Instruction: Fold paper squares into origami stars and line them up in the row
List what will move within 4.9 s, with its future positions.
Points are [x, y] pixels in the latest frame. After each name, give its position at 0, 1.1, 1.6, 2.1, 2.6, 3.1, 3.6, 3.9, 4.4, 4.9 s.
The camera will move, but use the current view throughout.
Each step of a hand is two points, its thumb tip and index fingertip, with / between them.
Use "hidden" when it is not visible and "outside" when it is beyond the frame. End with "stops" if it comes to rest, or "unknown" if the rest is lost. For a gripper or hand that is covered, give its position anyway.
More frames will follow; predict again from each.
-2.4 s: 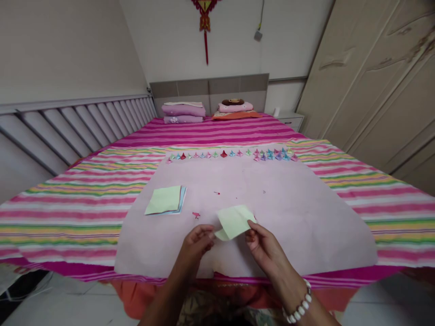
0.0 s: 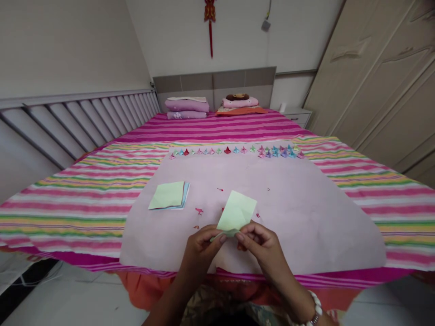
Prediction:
light green origami paper: [237, 214] [235, 225] [230, 235] [231, 240] [232, 243] [225, 241] [227, 240] [229, 239] [229, 233] [228, 230]
left hand: [226, 236]/[230, 235] [228, 231]/[230, 231] [232, 236]/[226, 231] [231, 235]/[216, 232] [227, 233]/[225, 218] [225, 226]/[221, 221] [221, 224]/[223, 219] [222, 224]/[226, 220] [230, 236]/[223, 216] [228, 239]/[219, 214]
right hand: [237, 235]/[240, 238] [235, 231]/[251, 202] [235, 230]/[235, 220] [237, 231]/[232, 224] [239, 234]/[234, 225] [234, 242]/[225, 234] [236, 237]/[233, 224] [237, 235]/[234, 223] [240, 231]/[235, 222] [245, 232]/[239, 216]

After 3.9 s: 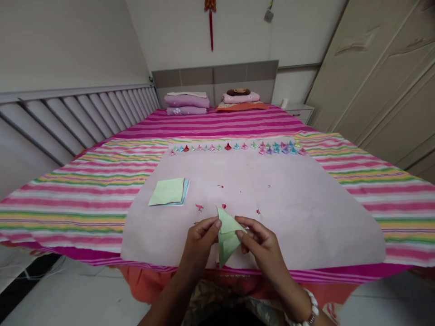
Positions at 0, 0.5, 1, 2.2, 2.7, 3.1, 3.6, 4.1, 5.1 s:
light green origami paper: [228, 235] [229, 229] [228, 227] [229, 225] [227, 221] [230, 226] [230, 256] [233, 261] [225, 234]
left hand: [221, 221]/[226, 216] [230, 233]/[223, 212] [228, 235]/[219, 210] [221, 227]/[204, 202] [216, 223]/[207, 208] [218, 234]/[229, 224] [229, 235]/[234, 231] [232, 238]/[232, 232] [220, 228]/[214, 223]
right hand: [237, 231]/[234, 220] [240, 227]/[234, 219] [244, 228]/[239, 212] [240, 236]/[237, 219] [241, 235]/[242, 208] [245, 226]/[241, 219] [241, 230]/[238, 227] [242, 227]/[242, 229] [240, 247]/[226, 242]

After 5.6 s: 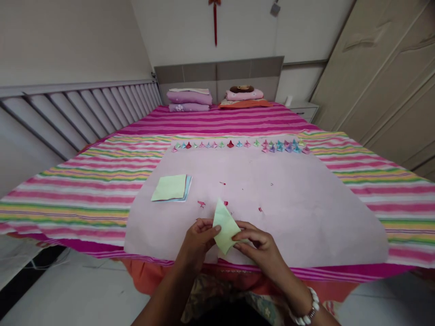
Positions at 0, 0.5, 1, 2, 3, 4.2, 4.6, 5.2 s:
light green origami paper: [225, 226] [227, 225] [228, 222] [230, 235] [234, 234] [235, 229] [237, 233] [237, 228]
left hand: [222, 226]/[216, 224] [221, 223]/[218, 222] [225, 228]/[224, 231] [223, 226]/[218, 227] [224, 225]/[222, 221] [232, 222]/[233, 222] [229, 223]/[232, 223] [229, 222]/[235, 218]
right hand: [234, 244]/[233, 241] [232, 240]/[234, 227] [237, 234]/[244, 236] [241, 220]/[234, 228] [238, 227]/[237, 227] [240, 227]/[232, 218] [239, 225]/[233, 214] [242, 223]/[234, 220]

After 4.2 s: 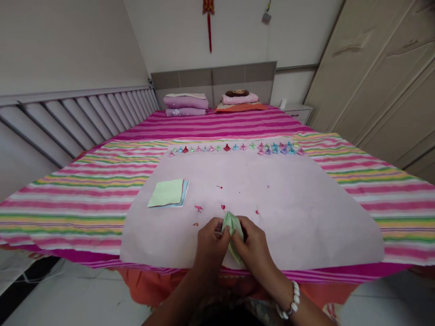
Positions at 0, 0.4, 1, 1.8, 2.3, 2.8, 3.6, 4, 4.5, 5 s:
light green origami paper: [232, 234] [235, 238] [234, 233] [234, 225] [233, 222] [231, 226] [233, 221] [235, 223] stops
left hand: [229, 226]/[230, 226] [226, 228]/[229, 227] [226, 226]/[232, 222] [231, 228]/[233, 219] [231, 221]/[231, 225] [232, 219]/[231, 227] [233, 224]/[228, 204] [230, 227]/[230, 214] [231, 229]/[228, 215] [229, 233]/[239, 234]
right hand: [237, 231]/[229, 222] [236, 229]/[230, 218] [239, 227]/[231, 224] [243, 221]/[238, 220] [233, 231]/[234, 226] [228, 234]/[232, 241] [232, 232]/[237, 238] [233, 233]/[237, 237] stops

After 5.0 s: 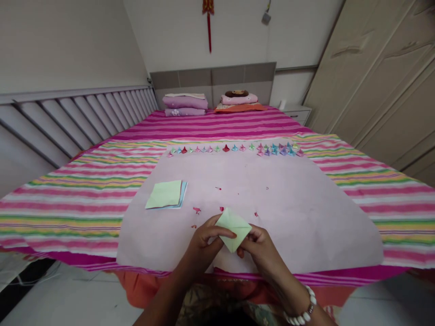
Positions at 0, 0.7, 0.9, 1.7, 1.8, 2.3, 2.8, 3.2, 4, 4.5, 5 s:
left hand: [227, 237]/[237, 237] [229, 232]/[227, 223] [230, 227]/[224, 214] [230, 231]/[230, 227] [232, 234]/[232, 223] [231, 230]/[234, 225] [231, 231]/[229, 232] [226, 223]/[228, 217] [233, 233]/[232, 242] [232, 227]/[228, 216] [229, 231]/[226, 211]
right hand: [232, 239]/[233, 239] [232, 233]/[232, 236] [231, 233]/[232, 236] [236, 227]/[242, 228] [236, 228]/[240, 218] [235, 230]/[234, 220] [236, 233]/[240, 238] [237, 229]/[240, 234] [239, 223]/[242, 235] [234, 226]/[237, 231] [236, 230]/[229, 232]

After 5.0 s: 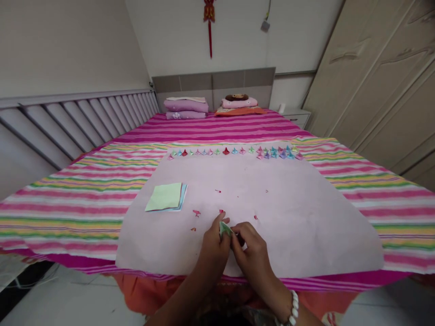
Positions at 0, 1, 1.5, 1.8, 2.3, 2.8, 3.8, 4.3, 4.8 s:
light green origami paper: [226, 229] [231, 227] [231, 235] [225, 235] [226, 234] [230, 227] [238, 228] [240, 232] [237, 234]
left hand: [229, 233]/[225, 213] [229, 228]/[233, 229] [231, 225]/[231, 234] [225, 219]/[222, 233] [225, 217]/[224, 228] [228, 231]/[223, 225] [237, 228]/[233, 222] [238, 231]/[241, 228] [238, 232]/[236, 229]
right hand: [236, 233]/[228, 235] [237, 227]/[234, 226] [225, 240]/[232, 249] [222, 240]/[226, 255] [225, 239]/[230, 255] [229, 235]/[232, 247] [241, 231]/[240, 222] [244, 229]/[243, 227] [245, 229]/[239, 226]

